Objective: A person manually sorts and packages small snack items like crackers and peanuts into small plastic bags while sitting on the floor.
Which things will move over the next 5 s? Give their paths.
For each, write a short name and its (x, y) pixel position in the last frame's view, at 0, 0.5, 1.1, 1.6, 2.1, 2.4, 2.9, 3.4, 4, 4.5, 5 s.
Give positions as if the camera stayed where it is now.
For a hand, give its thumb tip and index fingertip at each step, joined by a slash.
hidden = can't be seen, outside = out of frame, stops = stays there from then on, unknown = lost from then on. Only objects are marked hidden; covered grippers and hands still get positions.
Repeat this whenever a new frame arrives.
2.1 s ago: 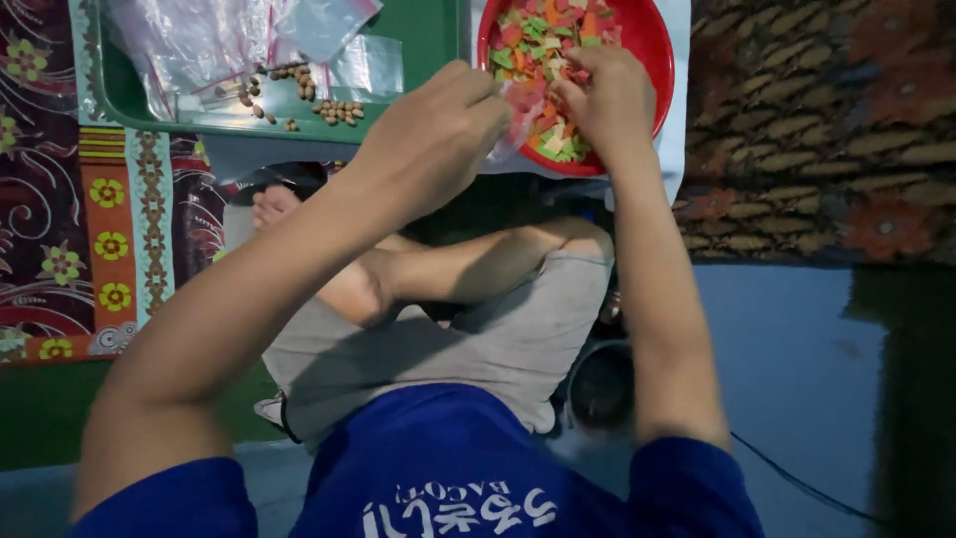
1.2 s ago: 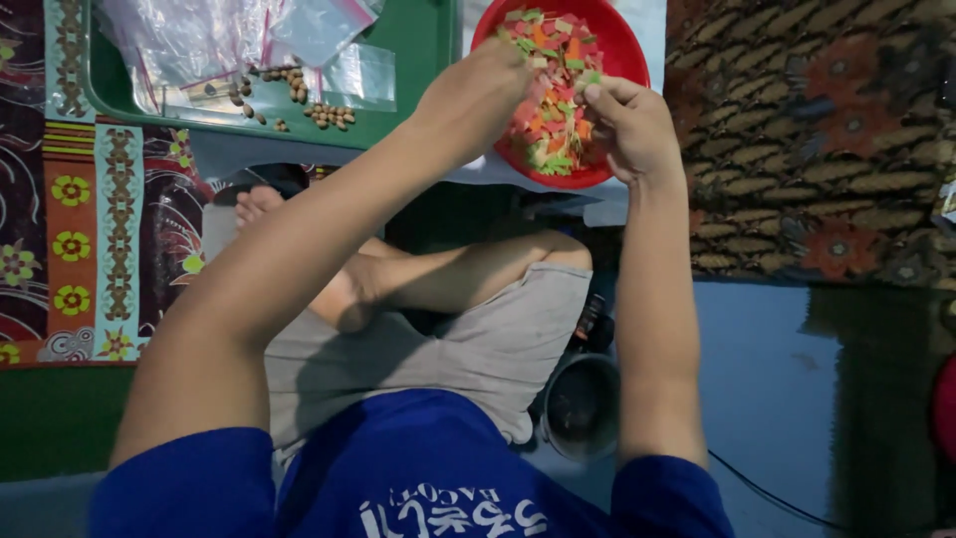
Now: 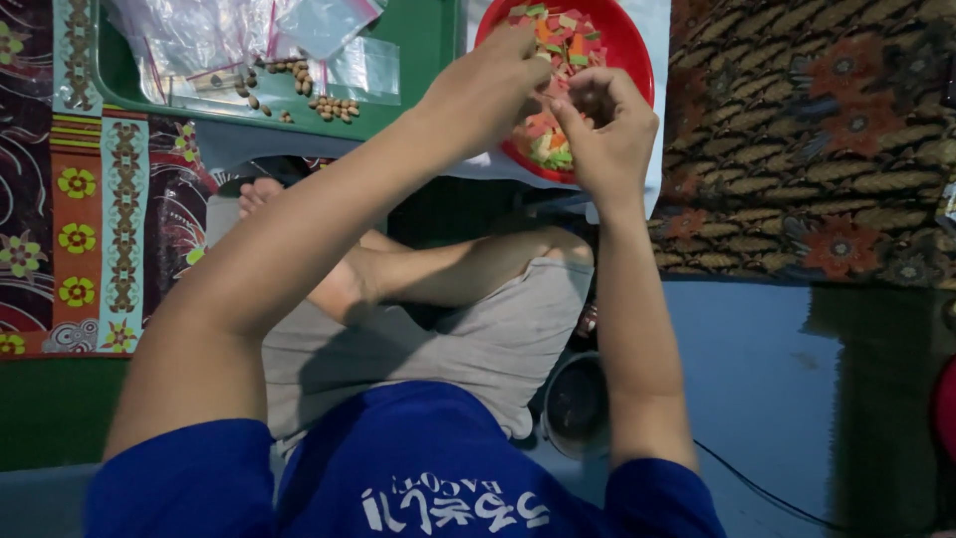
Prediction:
small clear zip bag: (547, 102) (541, 108) (503, 170) (736, 71) hidden hidden hidden hidden hidden hidden hidden
small clear zip bag: hidden hidden hidden hidden hidden hidden hidden hidden hidden (306, 68) (427, 240)
left hand: (516, 106)/(535, 80) (535, 102)/(554, 64) (498, 158)/(495, 154) (408, 255)/(400, 253) (412, 254)/(400, 249) (415, 257)/(410, 252) (355, 146)/(354, 131) (261, 107)/(259, 93) (308, 66)/(307, 55) (311, 55)/(297, 53) (403, 255)/(421, 233)
right hand: (558, 107)/(571, 85) (561, 108)/(558, 100) (513, 157)/(518, 150) (768, 104)/(747, 105) outside/(856, 6) (524, 152)/(529, 150) (450, 241)/(451, 239) (450, 241)/(453, 239) (451, 241)/(454, 241) (453, 241)/(455, 240) (407, 270)/(426, 209)

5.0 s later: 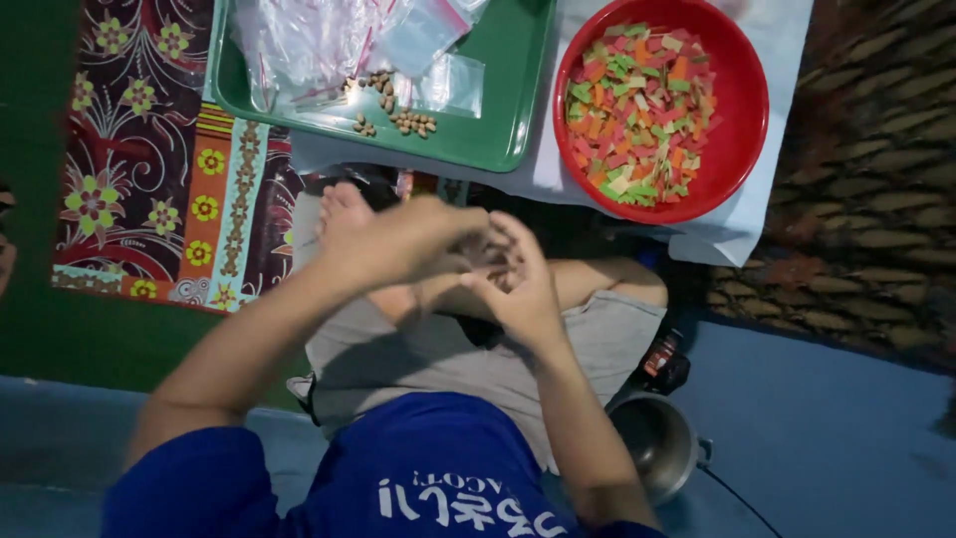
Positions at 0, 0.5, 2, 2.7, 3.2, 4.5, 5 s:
small clear zip bag: (487, 254) (490, 270) (487, 257) (486, 242) (485, 253) (511, 249) (511, 249)
left hand: (458, 267)/(480, 248) (465, 263)/(471, 253) (483, 287)/(481, 279) (471, 250)/(469, 247) (477, 255)/(472, 250) (375, 100)/(362, 95) (393, 101)/(404, 89)
right hand: (462, 280)/(494, 220) (511, 272)/(518, 264) (483, 269)/(490, 263) (496, 262)/(495, 253) (480, 271)/(491, 227) (492, 267)/(517, 231) (491, 264)/(516, 230)

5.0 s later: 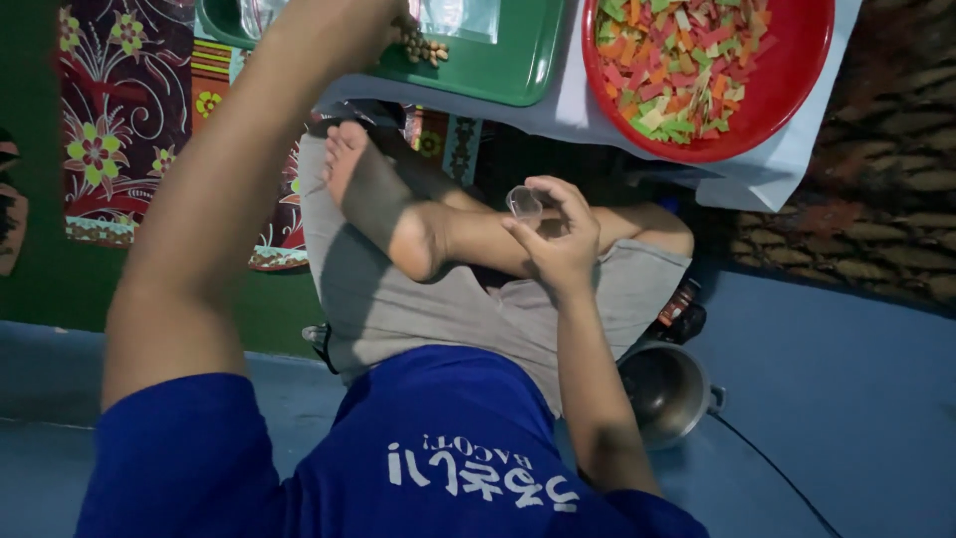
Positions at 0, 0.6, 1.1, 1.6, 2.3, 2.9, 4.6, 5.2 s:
small clear zip bag: (526, 206) (521, 183) (515, 179) (518, 183) (529, 148) (532, 179) hidden (875, 250)
left hand: (392, 41)/(404, 27) (401, 45)/(403, 21) (504, 182)/(518, 181) (491, 181)/(525, 175) (513, 146)/(522, 131) (525, 176)/(523, 170) (465, 201)/(462, 195) (454, 186)/(438, 179)
right hand: (504, 223)/(531, 185) (495, 200)/(528, 162) (498, 194)/(527, 149) (498, 204)/(523, 161) (545, 165)/(537, 136) (527, 175)/(531, 168) outside (885, 277)/(896, 269)

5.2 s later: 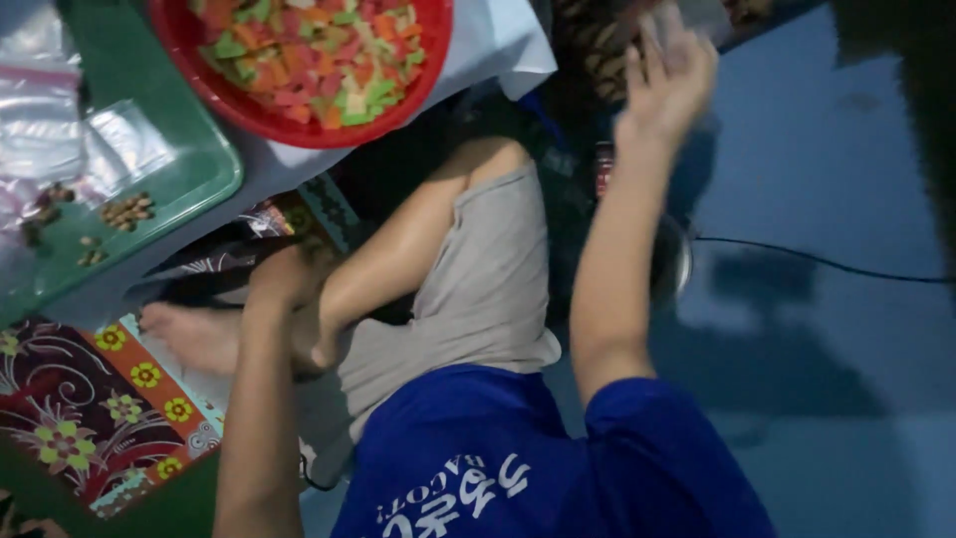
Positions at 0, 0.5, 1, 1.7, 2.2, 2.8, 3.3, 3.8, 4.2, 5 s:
small clear zip bag: (666, 33) (556, 169) hidden hidden hidden hidden hidden hidden hidden hidden
small clear zip bag: hidden hidden hidden (171, 119) (366, 255) (374, 252) (337, 229) (329, 247) (347, 247) (373, 274)
left hand: (322, 265)/(310, 268) (314, 259)/(313, 262) (271, 244)/(266, 245) (160, 141)/(160, 142) (348, 270)/(348, 263) (340, 268)/(340, 259) (358, 268)/(351, 262) (371, 273)/(361, 273) (363, 269)/(365, 276) (371, 277)/(378, 292)
right hand: (691, 48)/(697, 32) (568, 172)/(558, 171) (563, 186)/(554, 187) (495, 160)/(495, 150) (381, 270)/(355, 227) (397, 222)/(393, 229) (352, 268)/(357, 248) (372, 263)/(369, 252) (368, 262)/(373, 277) (371, 279)/(387, 283)

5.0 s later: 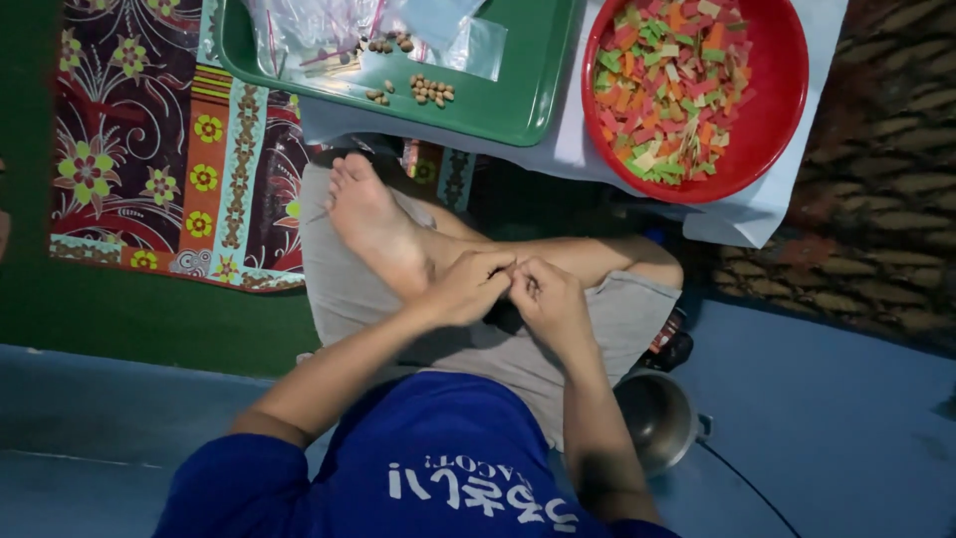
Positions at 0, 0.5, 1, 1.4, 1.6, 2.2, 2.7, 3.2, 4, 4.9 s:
small clear zip bag: (515, 269) (513, 265) (515, 271) (517, 268) (514, 250) (522, 237) (520, 238) (538, 206) (541, 84) outside
left hand: (510, 269)/(503, 284) (504, 264)/(509, 254) (504, 262)/(495, 254) (504, 256)/(494, 251) (510, 246)/(502, 229) (381, 85)/(392, 45) (390, 79)/(412, 62) (380, 66)/(402, 56) (490, 31)/(501, 13) outside
right hand: (515, 272)/(522, 286) (511, 274)/(524, 265) (495, 285)/(509, 239) (501, 278)/(515, 233) (504, 264)/(518, 222) (503, 256)/(531, 209) (502, 256)/(528, 209) (518, 223)/(550, 171) (511, 99)/(561, 39) outside

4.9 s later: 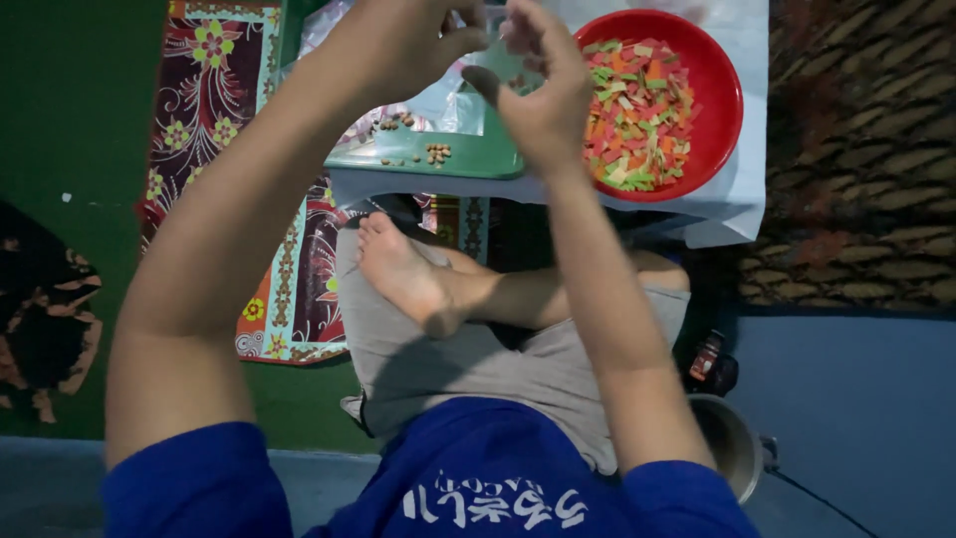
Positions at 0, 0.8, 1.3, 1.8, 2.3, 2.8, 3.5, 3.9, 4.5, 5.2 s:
small clear zip bag: (505, 54) (553, 82) (678, 114) (759, 247) hidden hidden hidden hidden hidden hidden
small clear zip bag: hidden hidden hidden hidden hidden hidden (419, 119) (426, 147) (504, 274) (515, 284)
left hand: (473, 44)/(475, 34) (552, 54)/(554, 61) (523, 126)/(523, 106) (419, 185)/(425, 172) (407, 196)/(414, 185) (402, 108)/(406, 79) (426, 125)/(403, 113) (439, 164)/(421, 145) (493, 265)/(489, 245) (495, 279)/(498, 276)
right hand: (485, 70)/(507, 12) (572, 57)/(566, 58) (733, 99)/(731, 108) (773, 250)/(777, 247) (671, 256)/(679, 257) (699, 282)/(702, 277) (547, 282)/(546, 264) (511, 280)/(506, 261) (512, 272)/(515, 266) (509, 282)/(528, 276)

